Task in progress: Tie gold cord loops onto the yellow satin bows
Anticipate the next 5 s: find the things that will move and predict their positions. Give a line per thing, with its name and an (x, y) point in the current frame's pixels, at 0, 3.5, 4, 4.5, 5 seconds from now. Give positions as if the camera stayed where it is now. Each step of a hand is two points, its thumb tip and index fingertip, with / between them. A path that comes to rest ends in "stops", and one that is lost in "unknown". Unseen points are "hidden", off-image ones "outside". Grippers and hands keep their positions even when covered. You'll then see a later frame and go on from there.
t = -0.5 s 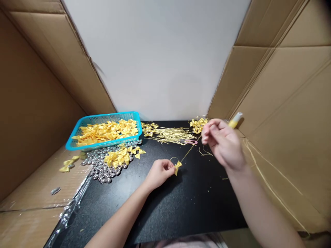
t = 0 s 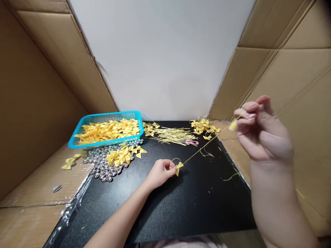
yellow satin bow with silver bell: (179, 167) (173, 154) (173, 148) (170, 142) (173, 143)
long gold cord: (209, 141) (200, 144) (182, 152) (182, 155) (174, 161)
left hand: (177, 169)/(174, 173) (173, 155)/(174, 157) (173, 146)/(176, 148) (168, 144)/(171, 144) (171, 147)/(172, 145)
right hand: (251, 106)/(268, 98) (225, 124)/(228, 120) (177, 141)/(178, 140) (193, 142)/(198, 144) (170, 147)/(178, 146)

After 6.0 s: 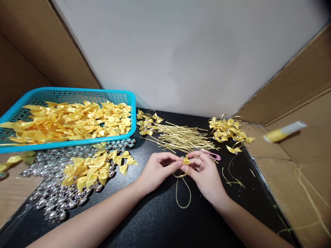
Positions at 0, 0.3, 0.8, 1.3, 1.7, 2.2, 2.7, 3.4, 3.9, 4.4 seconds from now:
yellow satin bow with silver bell: (185, 162) (184, 163) (182, 172) (184, 170) (185, 166) (186, 164) (187, 154) (215, 102) (216, 107) (216, 106)
long gold cord: (183, 193) (182, 193) (182, 195) (183, 196) (184, 192) (183, 191) (184, 182) (218, 121) (218, 123) (218, 124)
left hand: (184, 164)/(183, 165) (182, 163)/(183, 164) (181, 165)/(179, 153) (184, 167)/(182, 159) (181, 164)/(183, 168) (184, 168)/(185, 168) (180, 162)/(187, 161) (203, 109)/(206, 111) (211, 111)/(212, 112) (215, 109)/(208, 110)
right hand: (179, 166)/(187, 160) (191, 156)/(191, 157) (182, 164)/(180, 166) (184, 163)/(186, 167) (188, 161)/(188, 162) (187, 160)/(189, 153) (194, 159)/(200, 150) (226, 99)/(238, 84) (222, 100)/(238, 85) (223, 98)/(236, 86)

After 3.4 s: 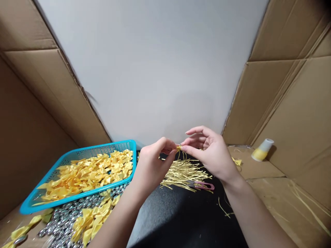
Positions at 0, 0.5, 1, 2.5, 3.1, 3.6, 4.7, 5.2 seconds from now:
yellow satin bow with silver bell: (178, 147) (177, 151) (177, 151) (178, 151) (177, 153) (173, 152) (171, 145) (178, 157)
long gold cord: (183, 158) (180, 161) (180, 161) (181, 164) (180, 164) (173, 163) (171, 156) (183, 154)
left hand: (175, 151)/(176, 153) (177, 154)/(176, 155) (178, 152)/(174, 154) (181, 152)/(175, 152) (183, 155)/(175, 152) (179, 154)/(169, 149) (170, 146)/(158, 147) (175, 159)/(170, 157)
right hand: (181, 147)/(187, 136) (179, 148)/(185, 138) (178, 147)/(185, 138) (177, 153)/(186, 141) (176, 153)/(185, 143) (177, 152)/(179, 154) (175, 161)/(174, 168) (182, 148)/(184, 156)

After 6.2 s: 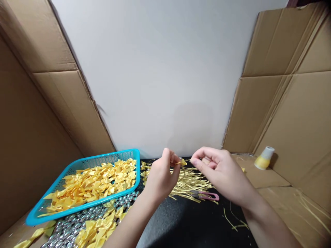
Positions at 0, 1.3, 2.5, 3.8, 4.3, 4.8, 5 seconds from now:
yellow satin bow with silver bell: (182, 163) (186, 167) (174, 153) (172, 151) (181, 157) (182, 158) (179, 156)
long gold cord: (189, 161) (193, 154) (187, 153) (174, 163) (182, 175) (182, 177) (183, 169)
left hand: (176, 163)/(172, 164) (180, 167)/(172, 167) (172, 153)/(157, 155) (171, 152)/(155, 156) (177, 158)/(161, 163) (178, 158)/(162, 163) (177, 156)/(159, 160)
right hand: (192, 160)/(194, 168) (198, 145)/(201, 151) (192, 149)/(195, 156) (179, 157)/(176, 160) (183, 168)/(174, 171) (179, 172)/(176, 174) (174, 176)/(179, 179)

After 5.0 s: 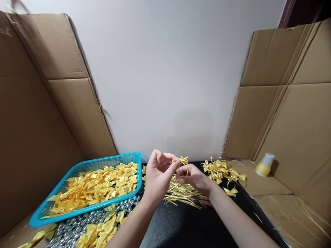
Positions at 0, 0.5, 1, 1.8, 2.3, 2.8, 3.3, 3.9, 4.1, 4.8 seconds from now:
yellow satin bow with silver bell: (182, 161) (183, 163) (186, 166) (184, 166) (184, 166) (188, 168) (182, 165) (182, 164) (187, 166) (188, 172)
long gold cord: (185, 173) (187, 167) (189, 172) (190, 173) (189, 174) (188, 164) (185, 171) (188, 172) (189, 162) (197, 159)
left hand: (180, 161)/(162, 164) (182, 163)/(164, 163) (188, 166)/(171, 163) (188, 166)/(170, 162) (188, 168)/(170, 162) (188, 167)/(170, 162) (183, 163)/(169, 161) (188, 165)/(170, 162) (187, 164)/(170, 162) (194, 171)/(177, 167)
right hand: (176, 180)/(181, 183) (189, 166)/(186, 165) (184, 161)/(186, 168) (185, 161)/(184, 167) (186, 164)/(185, 169) (188, 158)/(186, 159) (185, 163)/(186, 167) (184, 159)/(184, 162) (189, 154)/(188, 157) (204, 141)/(206, 143)

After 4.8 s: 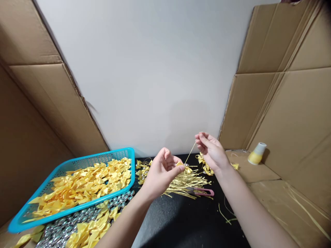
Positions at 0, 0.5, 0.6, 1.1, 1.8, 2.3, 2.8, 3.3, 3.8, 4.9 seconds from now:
yellow satin bow with silver bell: (182, 166) (191, 181) (192, 183) (196, 188) (189, 176) (189, 179) (192, 212) (189, 223) stops
long gold cord: (190, 152) (208, 147) (212, 148) (219, 147) (223, 143) (225, 145) (208, 178) (186, 202) (188, 205) (193, 209)
left hand: (187, 165)/(169, 161) (196, 180)/(177, 168) (198, 182)/(178, 170) (201, 186)/(180, 173) (192, 175)/(174, 166) (193, 178)/(174, 169) (193, 216)/(191, 196) (173, 199)/(179, 197) (187, 177)/(190, 175) (196, 188)/(190, 191)
right hand: (198, 133)/(200, 135) (220, 126)/(223, 131) (223, 125)/(227, 130) (234, 125)/(237, 129) (247, 123)/(250, 125) (251, 122)/(254, 126) (216, 130)/(216, 130) (183, 161)/(175, 164) (180, 173)/(177, 176) (177, 178)/(178, 184)

